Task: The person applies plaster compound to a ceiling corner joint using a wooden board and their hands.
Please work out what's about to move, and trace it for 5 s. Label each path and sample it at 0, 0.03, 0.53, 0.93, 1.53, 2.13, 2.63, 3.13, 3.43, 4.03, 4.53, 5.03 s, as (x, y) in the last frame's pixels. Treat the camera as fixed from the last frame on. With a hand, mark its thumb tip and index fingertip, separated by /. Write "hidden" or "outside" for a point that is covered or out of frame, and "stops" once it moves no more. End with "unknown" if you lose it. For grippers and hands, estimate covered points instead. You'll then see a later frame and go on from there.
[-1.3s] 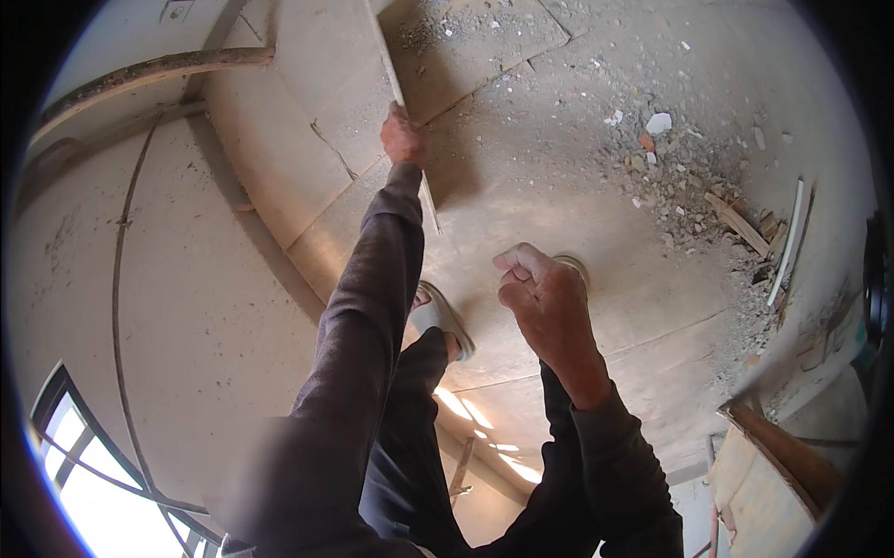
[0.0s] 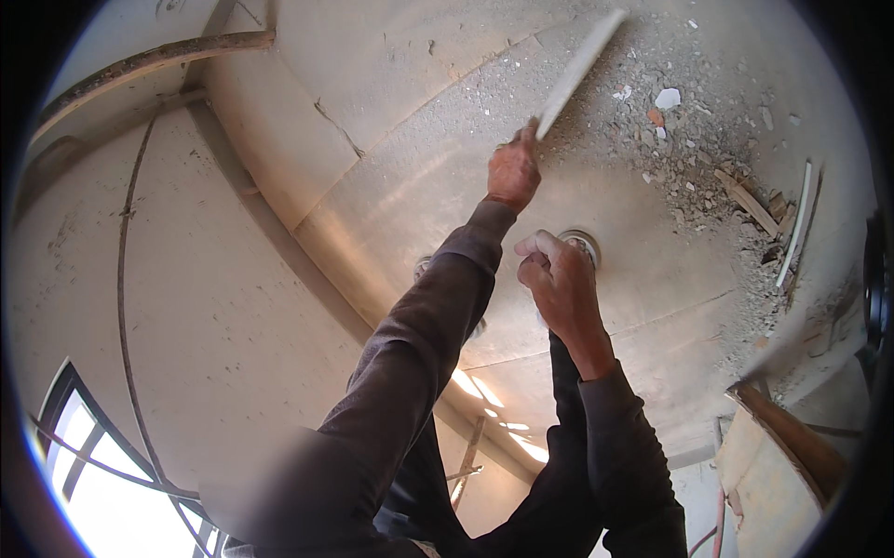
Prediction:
long flat wooden board: (556, 105) (572, 107) (489, 129) (495, 154) (459, 125) (602, 139) (550, 126) (626, 148) (531, 148) (375, 95) (340, 46) (461, 5)
left hand: (525, 156)/(526, 120) (533, 157)/(539, 121) (485, 184)/(479, 148) (467, 204)/(470, 176) (429, 161)/(440, 136) (566, 174)/(575, 147) (533, 191)/(531, 154) (591, 190)/(600, 158) (521, 205)/(522, 173) (369, 137)/(356, 114) (339, 62)/(333, 49) (433, 45)/(439, 20)
right hand: (529, 265)/(526, 254) (530, 265)/(526, 254) (528, 267)/(525, 259) (526, 276)/(522, 264) (507, 278)/(504, 265) (517, 282)/(510, 271) (543, 272)/(537, 260) (583, 255)/(578, 240) (552, 261)/(547, 245) (544, 312)/(540, 295) (546, 264)/(539, 251) (579, 285)/(571, 273)

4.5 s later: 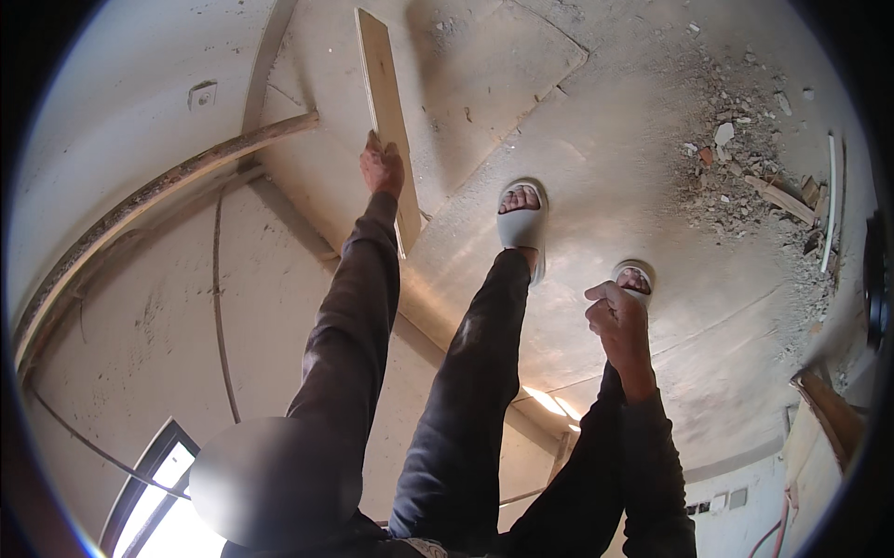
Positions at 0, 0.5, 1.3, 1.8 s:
long flat wooden board: (390, 128) (486, 70) (606, 72) (607, 62)
left hand: (394, 144)/(384, 132) (473, 115)/(472, 89) (572, 128)/(578, 100) (569, 117)/(574, 89)
right hand: (600, 310)/(595, 298) (630, 323)/(623, 312) (630, 330)/(625, 317) (640, 330)/(635, 318)

